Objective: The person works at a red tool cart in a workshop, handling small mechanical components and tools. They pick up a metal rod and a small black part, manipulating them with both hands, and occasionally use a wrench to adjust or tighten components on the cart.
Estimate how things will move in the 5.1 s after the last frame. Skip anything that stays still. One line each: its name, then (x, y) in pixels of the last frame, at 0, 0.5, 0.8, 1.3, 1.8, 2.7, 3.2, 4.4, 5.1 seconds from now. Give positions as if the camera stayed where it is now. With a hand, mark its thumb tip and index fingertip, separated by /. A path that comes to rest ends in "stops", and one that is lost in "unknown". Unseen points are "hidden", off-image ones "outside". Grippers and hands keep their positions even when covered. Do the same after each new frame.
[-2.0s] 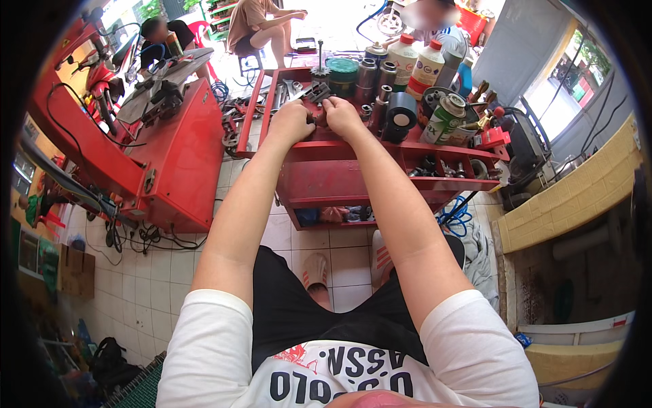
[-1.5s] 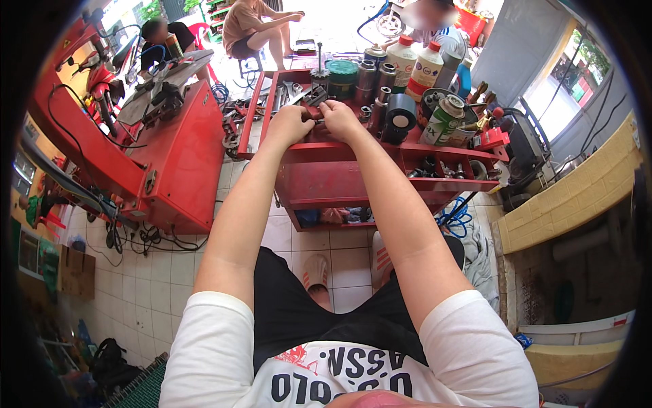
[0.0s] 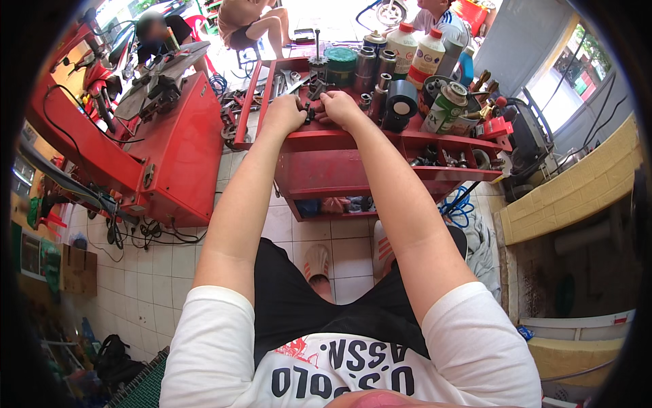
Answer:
left hand: (303, 113)/(297, 108) (304, 113)/(298, 103) (307, 112)/(303, 101) (306, 110)/(303, 104) (303, 110)/(304, 103) (307, 114)/(307, 101) (312, 117)/(313, 103) stops

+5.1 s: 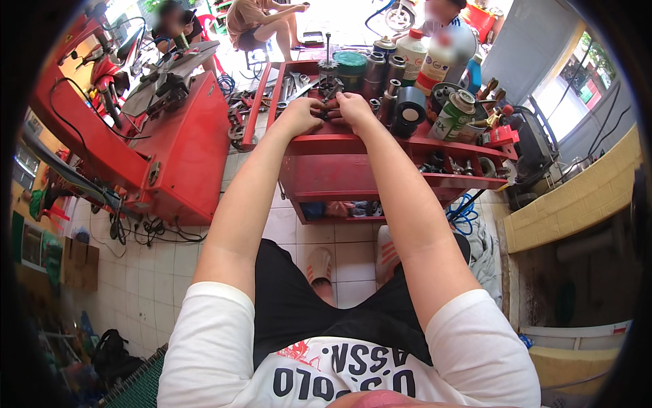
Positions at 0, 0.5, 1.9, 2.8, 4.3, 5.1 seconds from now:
dark metal bracket: (330, 90) (335, 88) (363, 40) (353, 49) (331, 61) (337, 67)
small metal pin: hidden hidden (308, 86) (328, 51) (309, 46) (298, 41)
left hand: (321, 124)/(324, 109) (329, 123)/(331, 101) (314, 95)/(309, 85) (330, 61)/(328, 50) (313, 53)/(310, 46) (305, 47)/(301, 42)
right hand: (337, 93)/(330, 102) (342, 94)/(338, 102) (358, 48)/(355, 52) (350, 59)/(347, 65) (335, 69)/(335, 74) (339, 76)/(343, 74)

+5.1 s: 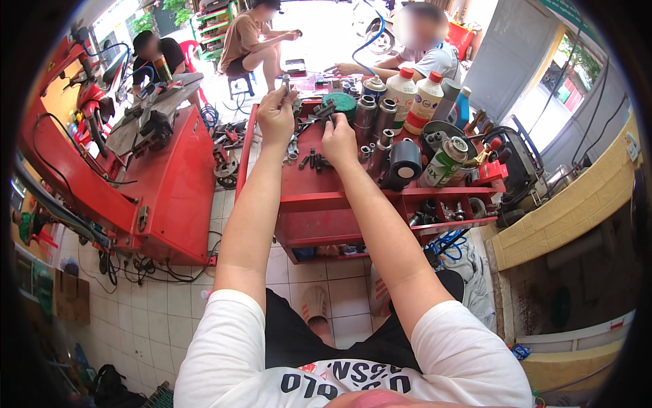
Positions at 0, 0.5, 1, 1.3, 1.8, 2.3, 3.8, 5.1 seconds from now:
dark metal bracket: (326, 112) (319, 118) (318, 119) (319, 120) (320, 121) (321, 123) (324, 126) (316, 128)
small metal pin: (286, 86) (285, 91) (298, 86) (303, 88) (307, 92) (307, 96) hidden hidden
left hand: (293, 93)/(289, 87) (291, 94)/(286, 89) (301, 96)/(296, 89) (306, 99)/(303, 91) (306, 102)/(306, 92) (307, 103)/(305, 95) (316, 111)/(310, 97) (313, 118)/(306, 105)
right hand: (328, 122)/(332, 119) (322, 125)/(328, 121) (324, 125)/(327, 121) (326, 125)/(328, 122) (326, 126)/(328, 123) (324, 128)/(329, 125) (332, 128)/(336, 130) (322, 132)/(325, 131)

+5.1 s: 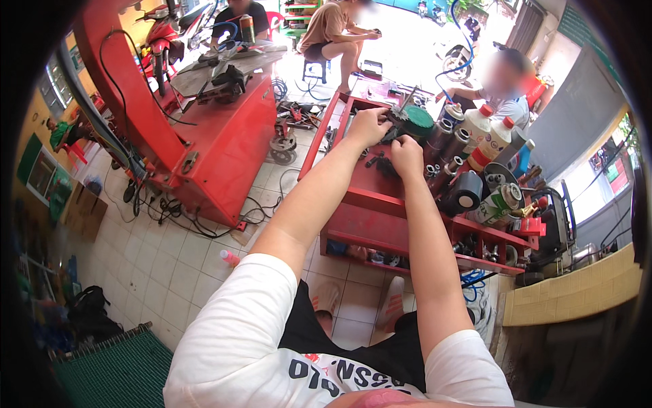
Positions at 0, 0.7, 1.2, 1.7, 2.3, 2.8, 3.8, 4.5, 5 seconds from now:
left hand: (391, 124)/(387, 109) (384, 121)/(385, 110) (386, 123)/(386, 115) (381, 119)/(374, 98) (334, 90)/(307, 96) (384, 113)/(381, 114) (387, 124)/(383, 119) stops

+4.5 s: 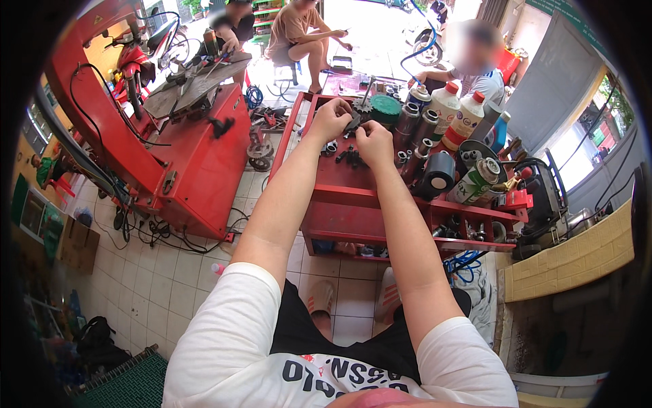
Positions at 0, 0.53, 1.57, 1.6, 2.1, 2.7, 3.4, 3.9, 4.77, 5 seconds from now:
dark metal bracket: (352, 121) (354, 124) (350, 123) (344, 123) (329, 112) (320, 104) (317, 102) (322, 102) (323, 108) (338, 111)
left hand: (348, 117)/(349, 112) (351, 117)/(351, 112) (347, 110)/(344, 114) (345, 109)/(343, 113) (319, 94)/(319, 96) (307, 88)/(309, 96) (306, 85)/(306, 90) (310, 86)/(310, 93) (321, 91)/(323, 94) (328, 95)/(331, 96)
right hand: (360, 127)/(361, 128) (361, 127)/(364, 127) (350, 128)/(352, 127) (349, 128)/(351, 128) (349, 121)/(351, 127) (342, 118)/(340, 123) (339, 126)/(336, 119) (344, 125)/(343, 123) (360, 118)/(356, 123) (360, 117)/(358, 127)

